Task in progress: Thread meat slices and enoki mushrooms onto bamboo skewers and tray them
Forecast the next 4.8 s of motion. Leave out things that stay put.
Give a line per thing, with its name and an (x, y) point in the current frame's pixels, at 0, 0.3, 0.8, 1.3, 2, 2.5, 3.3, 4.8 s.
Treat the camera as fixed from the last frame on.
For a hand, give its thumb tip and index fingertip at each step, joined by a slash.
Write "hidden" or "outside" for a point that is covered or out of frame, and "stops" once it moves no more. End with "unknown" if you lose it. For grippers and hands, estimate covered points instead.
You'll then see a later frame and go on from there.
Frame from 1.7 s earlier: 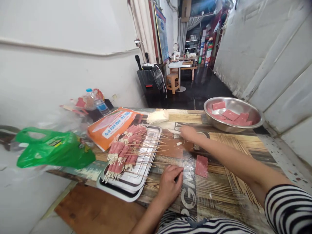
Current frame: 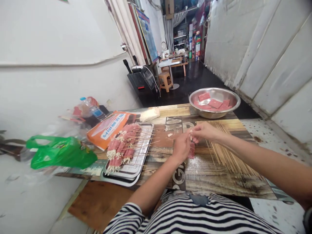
small enoki mushroom bundle: (191, 137) (191, 142) (190, 150) (190, 153) (191, 153) hidden hidden hidden
left hand: (190, 134)/(193, 129) (190, 138)/(196, 140) (190, 150)/(193, 150) (188, 154)/(190, 155) (190, 155)/(189, 156) (190, 154)/(192, 153) (188, 151)/(189, 153) (191, 151)/(188, 155)
right hand: (186, 135)/(191, 136) (189, 135)/(191, 138) (190, 150)/(192, 152) (193, 157)/(192, 158) (193, 155)/(193, 155) (191, 152)/(190, 154) (194, 159)/(186, 155) (187, 150)/(189, 153)

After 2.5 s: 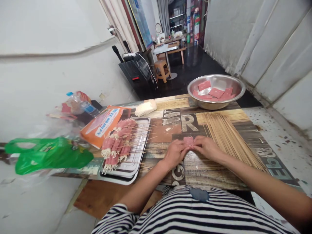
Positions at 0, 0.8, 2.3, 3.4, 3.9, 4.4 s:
left hand: (190, 149)/(192, 148) (187, 146)/(189, 148) (191, 146)/(188, 150) (187, 146)/(187, 146) (187, 145)/(188, 141) (189, 143)/(187, 146)
right hand: (190, 147)/(190, 149) (194, 155)/(185, 151) (186, 145)/(189, 148) (187, 145)/(191, 148) (191, 144)/(190, 144) (189, 144)/(189, 144)

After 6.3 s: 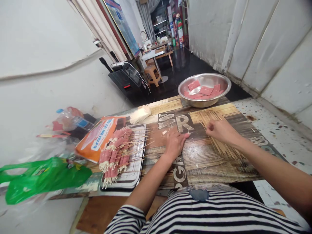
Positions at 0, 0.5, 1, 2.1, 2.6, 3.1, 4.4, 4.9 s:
pink meat slice: (186, 135) (185, 136) (185, 136) (186, 135) (194, 120) (196, 124) stops
bamboo skewer: (205, 127) (198, 150) (197, 149) (190, 140) (200, 122) (203, 121) hidden hidden
left hand: (186, 138)/(187, 137) (187, 137)/(187, 137) (188, 136)/(188, 137) (186, 137)/(187, 139) (196, 122)/(193, 125) (199, 130)/(193, 123) (183, 141)/(182, 142) (185, 142)/(184, 143)
right hand: (208, 131)/(207, 132) (209, 160)/(204, 156) (208, 159)/(202, 156) (193, 143)/(193, 145) (204, 125)/(204, 126) (206, 117)/(207, 118) (156, 103)/(160, 103) unknown

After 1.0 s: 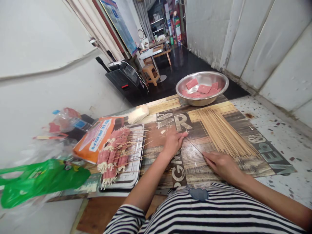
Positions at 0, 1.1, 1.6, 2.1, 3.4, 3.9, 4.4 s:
pink meat slice: (184, 135) (185, 134) (192, 119) (194, 122) stops
bamboo skewer: (196, 148) (188, 139) (198, 121) (201, 119) hidden hidden hidden
large enoki mushroom cluster: (138, 114) (138, 114) (138, 114) (138, 114) (138, 114) (140, 112) (143, 109)
left hand: (186, 135)/(186, 136) (185, 136)/(185, 138) (194, 120)/(192, 124) (198, 129)/(192, 122) (182, 140)/(181, 141) (183, 141)/(183, 142) (180, 141)/(181, 142)
right hand: (206, 157)/(201, 154) (192, 142)/(191, 144) (203, 124)/(202, 125) (204, 115)/(205, 117) (154, 102)/(158, 102) unknown

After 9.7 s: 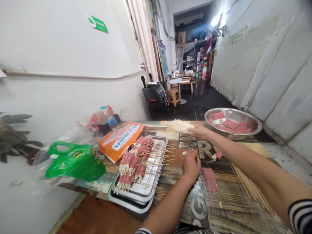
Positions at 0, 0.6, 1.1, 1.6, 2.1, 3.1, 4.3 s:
large enoki mushroom cluster: (181, 127) (296, 191) outside hidden hidden outside hidden
left hand: (197, 157)/(200, 151) (290, 229)/(267, 159) outside unknown
right hand: (186, 130)/(186, 129) (287, 203)/(261, 169) outside unknown

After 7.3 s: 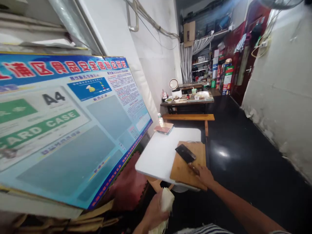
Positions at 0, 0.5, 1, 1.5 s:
large enoki mushroom cluster: (165, 207) (184, 173) (186, 169) (183, 168)
cleaver: (186, 155) (187, 152) (188, 149) (189, 146)
left hand: (165, 218)/(163, 191) (184, 182)/(184, 162) (188, 177)/(189, 159) (191, 175)/(190, 160)

